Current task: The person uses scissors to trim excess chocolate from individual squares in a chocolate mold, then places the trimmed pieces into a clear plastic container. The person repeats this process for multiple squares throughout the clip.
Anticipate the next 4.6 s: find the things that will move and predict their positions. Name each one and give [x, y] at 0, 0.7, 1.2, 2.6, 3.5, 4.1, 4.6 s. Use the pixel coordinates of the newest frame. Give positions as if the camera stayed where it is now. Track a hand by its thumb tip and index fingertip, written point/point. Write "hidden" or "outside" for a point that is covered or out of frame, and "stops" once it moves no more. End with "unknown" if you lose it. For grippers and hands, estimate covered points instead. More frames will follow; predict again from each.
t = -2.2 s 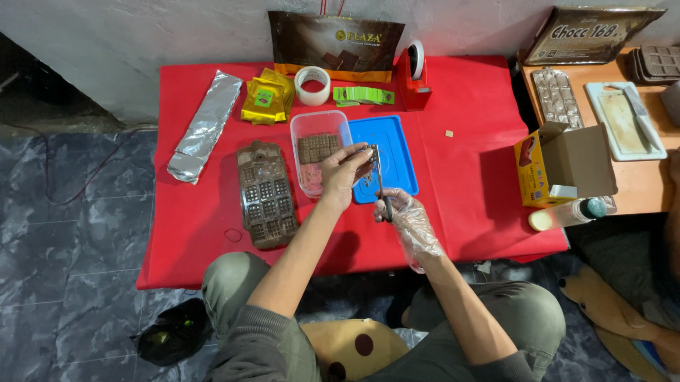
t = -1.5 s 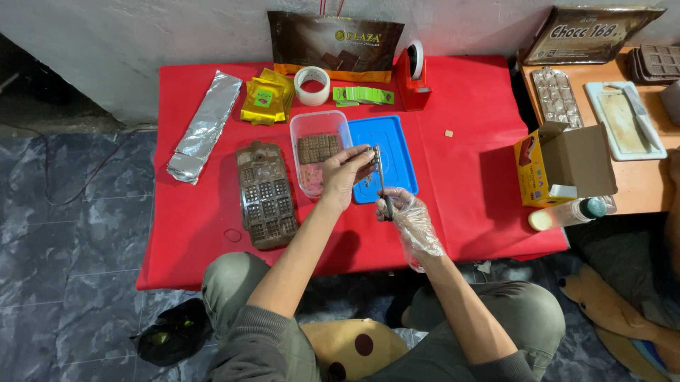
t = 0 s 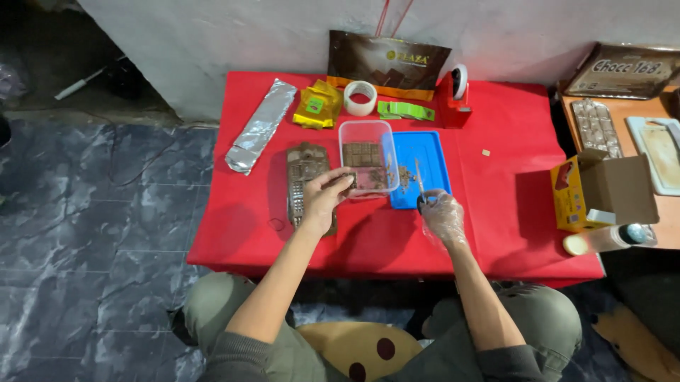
small chocolate square: [350, 180] [339, 185] [348, 181] [371, 169] [357, 178] [360, 176] hidden
left hand: [353, 178]/[348, 169] [341, 183]/[334, 173] [350, 178]/[344, 171] [299, 142]/[309, 142] [253, 152]/[258, 148] [295, 169]/[294, 164] [296, 174]/[289, 168]
right hand: [421, 203]/[423, 195] [424, 202]/[425, 198] [423, 200]/[422, 200] [364, 165]/[369, 156] [365, 184]/[358, 177] [374, 191]/[370, 180] [355, 173]/[355, 162]

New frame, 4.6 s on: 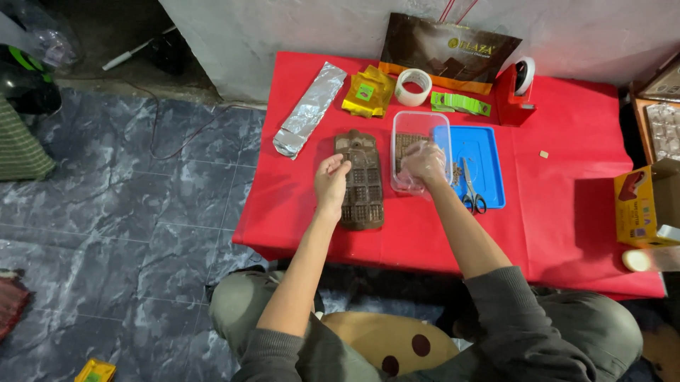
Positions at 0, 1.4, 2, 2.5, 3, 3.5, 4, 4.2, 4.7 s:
right hand: [402, 165]/[402, 153] [357, 189]/[360, 167] [351, 173]/[357, 152] [350, 170]/[359, 152] [352, 169]/[359, 152] [352, 164]/[357, 148] stops

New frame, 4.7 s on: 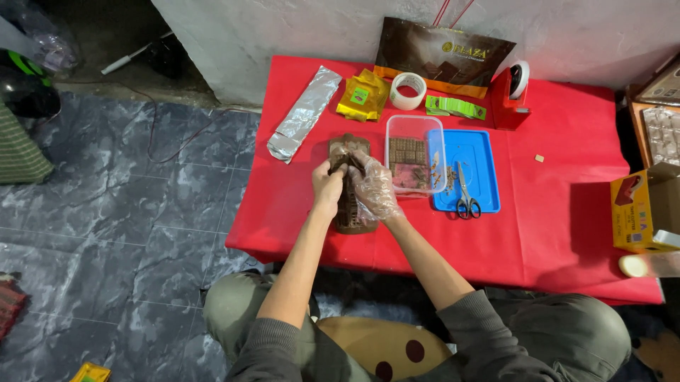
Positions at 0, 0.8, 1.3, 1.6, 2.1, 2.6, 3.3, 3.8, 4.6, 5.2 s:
black-handled scissors: [464, 192] [464, 192] [464, 192] [465, 193] [466, 194] [467, 194] [470, 195] [472, 201] [481, 197] [482, 199]
small chocolate square: hidden [344, 157] [402, 160] [457, 169] [470, 173] [461, 170] [458, 168] [457, 166] [464, 162] [466, 164]
brown chocolate mold: [352, 185] [351, 184] [355, 185] [362, 185] [371, 184] stops
left hand: [351, 163]/[341, 154] [349, 160]/[331, 154] [344, 160]/[323, 156] [351, 155]/[325, 147] [476, 173]/[469, 173] [467, 163]/[460, 163] [464, 166]/[460, 162] [464, 165]/[459, 152] [471, 159]/[462, 148] [475, 159]/[465, 148]
right hand: [349, 166]/[351, 152] [353, 158]/[348, 147] [402, 160]/[404, 152] [458, 171]/[459, 167] [468, 178]/[476, 173] [461, 213]/[469, 206] [476, 205]/[481, 205] [481, 218]/[478, 207] [473, 208]/[475, 199] [476, 207]/[475, 200]

